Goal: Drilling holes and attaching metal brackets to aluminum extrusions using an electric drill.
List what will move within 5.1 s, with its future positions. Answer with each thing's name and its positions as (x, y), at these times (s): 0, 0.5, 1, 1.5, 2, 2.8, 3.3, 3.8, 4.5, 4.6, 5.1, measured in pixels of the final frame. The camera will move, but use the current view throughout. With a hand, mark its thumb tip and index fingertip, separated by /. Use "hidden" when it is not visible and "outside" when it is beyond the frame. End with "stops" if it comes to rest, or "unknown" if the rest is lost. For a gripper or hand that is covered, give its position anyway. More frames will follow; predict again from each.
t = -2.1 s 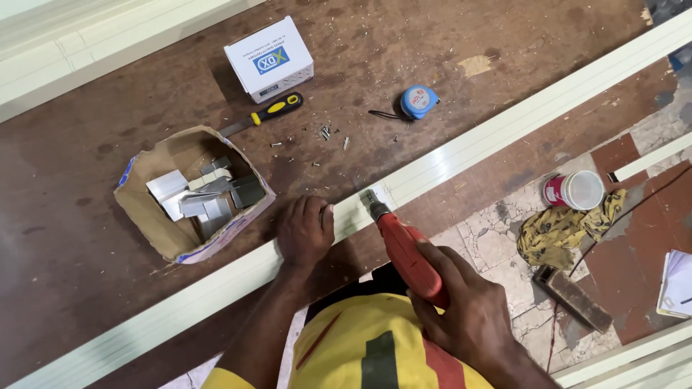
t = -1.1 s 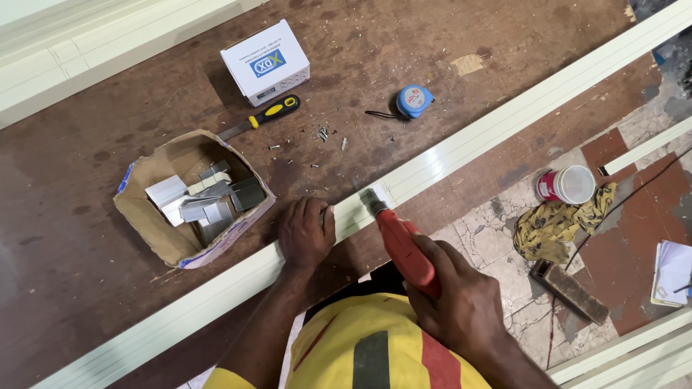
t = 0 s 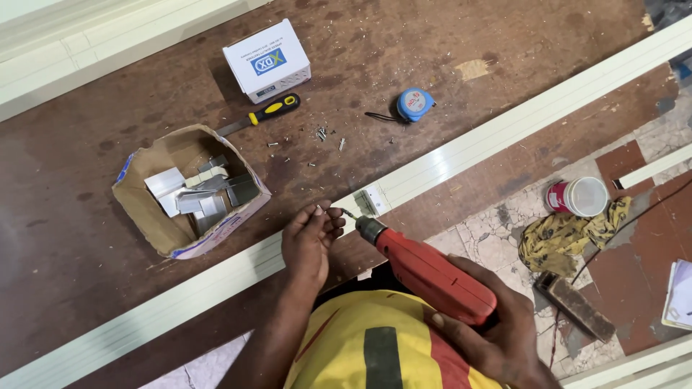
red electric drill: (429, 273) (398, 264) (404, 270) (438, 269) (454, 277) (454, 256) (429, 244) (428, 236) (416, 214) (414, 223) (413, 221)
small metal screw: (341, 210) (335, 211) (329, 212) (339, 205) (349, 204) (375, 200) (368, 200) (369, 197) (362, 192) (362, 191) (357, 189)
left hand: (321, 211)/(325, 202) (309, 214)/(311, 215) (320, 210)/(324, 212) (330, 202)/(336, 205) (344, 203)/(351, 205) (376, 219)/(347, 187) (385, 217)/(356, 185) (386, 213)/(357, 187) (368, 219)/(357, 191) stops
right hand: (436, 318)/(452, 263) (408, 311)/(412, 246) (421, 313)/(424, 255) (453, 314)/(464, 255) (458, 320)/(467, 251) (462, 299)/(460, 231) (440, 281)/(431, 217) (437, 273)/(432, 210) (438, 234)/(405, 189) (436, 237)/(405, 195) (412, 255)/(401, 208)

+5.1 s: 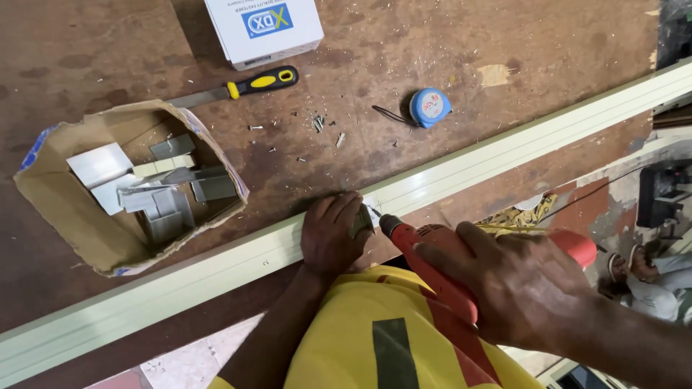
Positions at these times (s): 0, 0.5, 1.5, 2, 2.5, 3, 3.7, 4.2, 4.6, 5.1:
red electric drill: (438, 265) (432, 255) (467, 266) (508, 287) (502, 279) (499, 290) (480, 289) (472, 291) (468, 289) (445, 276)
small metal screw: hidden hidden hidden hidden (312, 117) (364, 196) (405, 224) (410, 233) (414, 234) (384, 217)
left hand: (366, 231)/(358, 197) (366, 233)/(360, 198) (319, 138)/(314, 140) (319, 111)/(298, 107) (321, 123)/(314, 126) (354, 195)/(355, 194) (394, 232)/(359, 182) (396, 226)/(359, 183) (384, 224)/(362, 187) (361, 222)/(357, 195)
right hand: (436, 309)/(422, 243) (462, 279)/(418, 238) (482, 305)/(464, 239) (513, 326)/(520, 256) (508, 327)/(521, 264) (512, 340)/(519, 271) (487, 330)/(496, 264) (484, 333)/(482, 265) (479, 329)/(470, 257) (472, 312)/(439, 246)

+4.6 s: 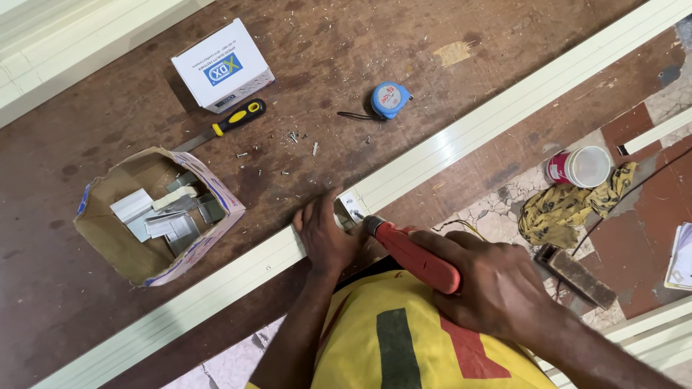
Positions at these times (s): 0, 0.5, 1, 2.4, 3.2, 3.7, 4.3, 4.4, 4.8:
red electric drill: (415, 256) (406, 252) (410, 250) (409, 246) (404, 248) (384, 241) (456, 207) (476, 217) (452, 235)
small metal screw: (357, 214) (356, 219) (361, 225) (365, 227) (364, 227) hidden hidden hidden (325, 205)
left hand: (367, 219)/(336, 188) (345, 221)/(334, 196) (345, 222)/(333, 199) (341, 228)/(332, 200) (339, 225)/(331, 200) (341, 232)/(329, 203) (342, 222)/(329, 201) (338, 223)/(324, 204) (328, 225)/(313, 184)
right hand: (433, 293)/(412, 226) (432, 280)/(399, 225) (443, 301)/(395, 231) (439, 278)/(391, 232) (438, 293)/(383, 233) (409, 271)/(371, 218) (485, 242)/(437, 187) (494, 253)/(462, 194) (471, 260)/(455, 224)

